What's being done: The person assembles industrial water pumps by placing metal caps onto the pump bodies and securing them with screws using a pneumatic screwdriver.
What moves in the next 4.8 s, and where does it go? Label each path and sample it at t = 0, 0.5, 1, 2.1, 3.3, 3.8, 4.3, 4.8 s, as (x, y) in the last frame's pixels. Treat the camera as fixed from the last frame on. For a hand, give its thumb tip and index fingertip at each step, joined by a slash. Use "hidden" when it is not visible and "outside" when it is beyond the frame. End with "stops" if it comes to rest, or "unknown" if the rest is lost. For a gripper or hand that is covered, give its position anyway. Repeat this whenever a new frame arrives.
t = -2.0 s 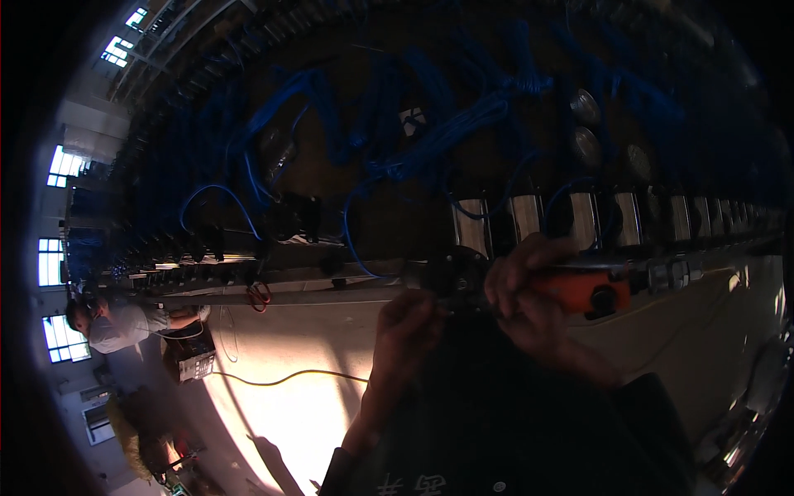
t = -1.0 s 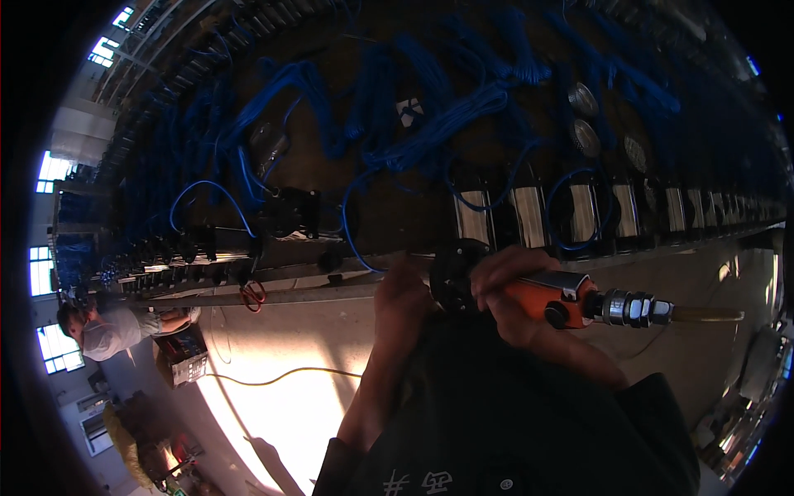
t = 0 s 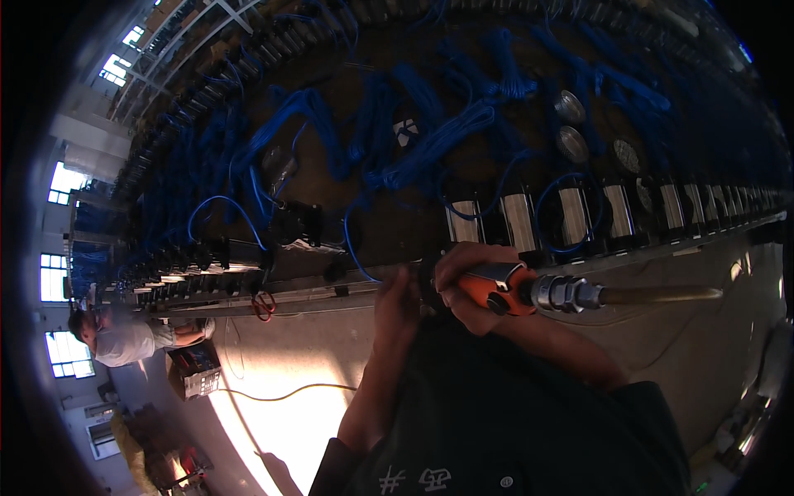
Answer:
orange pneumatic screwdriver: (499, 288) (499, 291) (507, 270) (601, 267) (622, 305) (630, 341) (636, 335) (635, 332)
steel and black water pump with blue cord: (431, 283) (431, 283) (431, 283) (450, 271) (448, 278) stops
left hand: (401, 269)/(407, 268) (407, 267)/(414, 274) (401, 265)/(406, 268) (483, 293)/(488, 270) (519, 161)/(525, 156) (620, 142)/(618, 148) (624, 196)/(627, 197) (633, 176)/(636, 179)
right hand: (448, 290)/(447, 281) (446, 289)/(441, 274) (454, 276)/(449, 252) (564, 261)/(580, 239) (593, 288)/(611, 271) (616, 324)/(624, 318) (625, 320)/(631, 316) (626, 318)/(631, 314)

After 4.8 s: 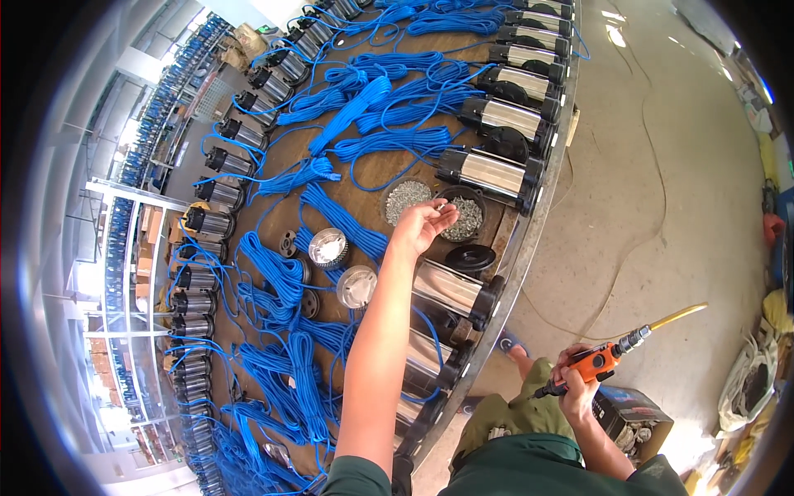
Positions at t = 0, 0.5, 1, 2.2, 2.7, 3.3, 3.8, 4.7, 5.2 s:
orange pneumatic screwdriver: (593, 365) (588, 361) (595, 353) (441, 436) outside outside outside outside outside
round perforated metal cap: (357, 286) (357, 286) (357, 286) outside outside stops
handful of small silver screws: (439, 210) hidden hidden hidden hidden outside hidden hidden hidden
left hand: (436, 207)/(444, 202) (447, 223)/(450, 217) (383, 241)/(385, 240) outside outside outside outside outside outside/(353, 494)
right hand: (566, 370)/(573, 351) (563, 368)/(569, 350) (574, 359)/(578, 340) (428, 447)/(419, 431) outside outside outside stops

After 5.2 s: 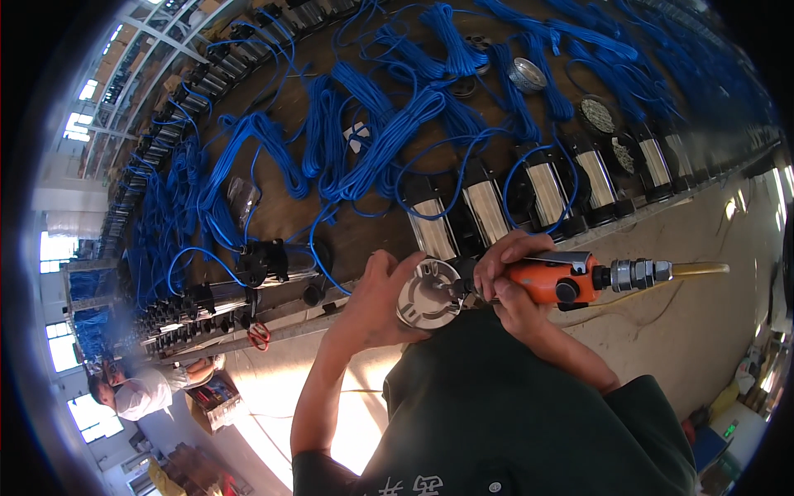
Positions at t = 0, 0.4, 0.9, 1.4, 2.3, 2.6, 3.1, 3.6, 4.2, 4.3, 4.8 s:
orange pneumatic screwdriver: (552, 279) (550, 278) (530, 249) (505, 249) (497, 243) (492, 250) (530, 260) (508, 298) (504, 313) (494, 325) (478, 333)
left hand: (423, 334)/(419, 254) (442, 328)/(405, 263) (440, 326)/(408, 262) (441, 326)/(408, 262) (436, 325)/(404, 263) (436, 324)/(405, 263) (337, 305)/(339, 294) (371, 308)/(390, 309) (422, 328)/(417, 300) (409, 325)/(402, 298) (367, 313)/(376, 300)
right hand: (495, 282)/(511, 257) (491, 282)/(506, 256) (472, 257)/(484, 229) (443, 264)/(446, 231) (438, 260)/(440, 227) (434, 264)/(434, 237) (466, 264)/(475, 230) (453, 309)/(466, 268) (457, 318)/(463, 297) (451, 328)/(454, 309) (450, 334)/(444, 308)

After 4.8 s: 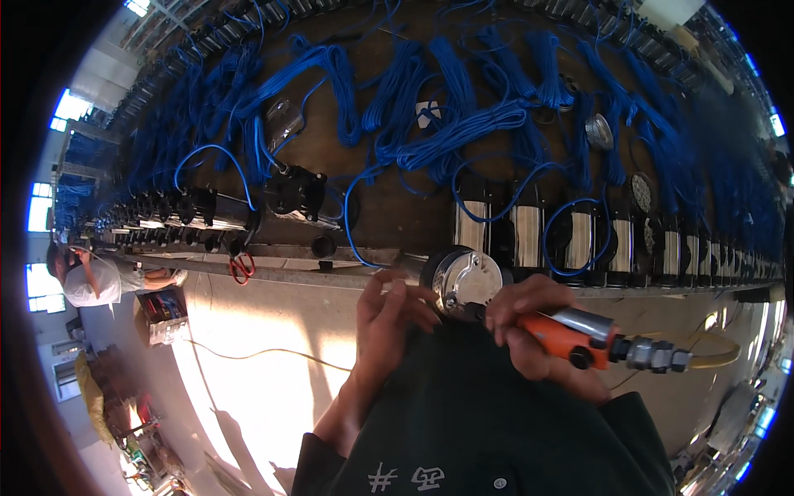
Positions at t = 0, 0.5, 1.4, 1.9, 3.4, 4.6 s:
orange pneumatic screwdriver: (568, 337) (645, 316) (613, 330) (594, 335) (658, 269) (658, 269)
steel and black water pump with blue cord: (457, 278) (457, 278) (457, 278) (469, 280) (417, 219) (364, 198)
round perforated metal cap: (471, 284) (471, 284) (465, 284) (476, 286) (368, 298) hidden
left hand: (402, 286)/(413, 276) (444, 284)/(456, 279) (486, 329)/(489, 289) (479, 313)/(487, 254) (402, 348)/(368, 294) unknown
right hand: (514, 333)/(527, 306) (583, 317)/(602, 290) (561, 321)/(578, 310) (537, 328)/(546, 306) (439, 195)/(423, 185) (463, 281)/(461, 265)

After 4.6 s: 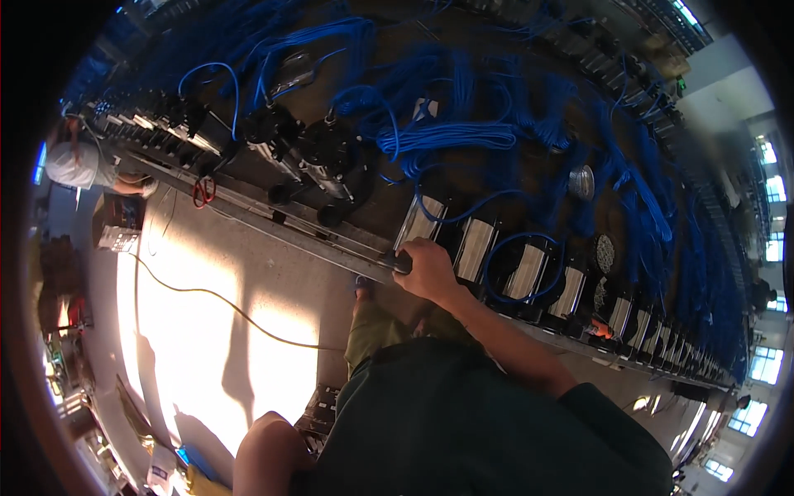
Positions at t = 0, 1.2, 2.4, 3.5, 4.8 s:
steel and black water pump with blue cord: (421, 223) (469, 309) (411, 283) (443, 283) (443, 283)
right hand: (399, 273)/(402, 256) (564, 320)/(541, 300) (595, 342)/(607, 337) (561, 292)/(566, 285) (597, 262)/(606, 255)

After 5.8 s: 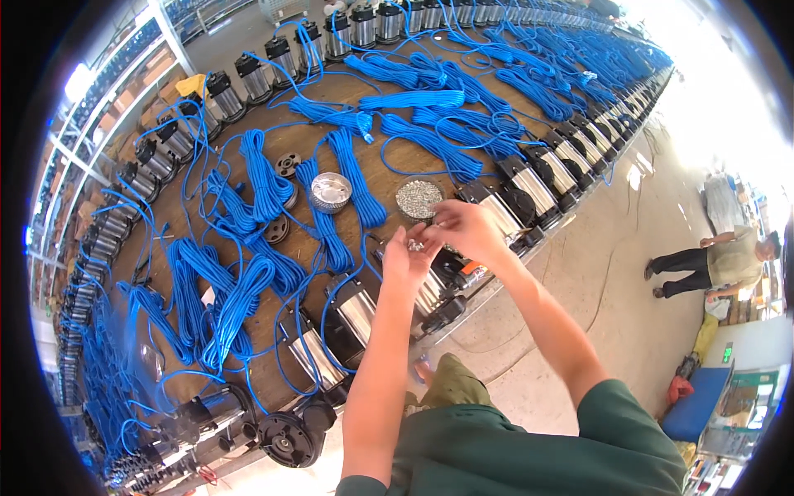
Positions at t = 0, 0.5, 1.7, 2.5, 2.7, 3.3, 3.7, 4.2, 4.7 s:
orange pneumatic screwdriver: (471, 267) (507, 243) outside (237, 433) (239, 439) (233, 441) (220, 485) outside outside
handful of small silver screws: (416, 244) (407, 298) (255, 437) hidden hidden hidden hidden (280, 460) hidden
left hand: (399, 230)/(422, 230) (399, 285)/(416, 277) (247, 436)/(255, 433) (261, 412)/(266, 400) (263, 446)/(272, 445) (294, 446)/(296, 442) (265, 468)/(269, 457) stops
right hand: (445, 227)/(449, 216) (490, 247)/(488, 247) (236, 476)/(207, 439) (256, 419)/(234, 399) (254, 427)/(232, 411) (251, 428)/(228, 410) (248, 464)/(217, 438) (246, 485)/(213, 460) (248, 487)/(218, 465)

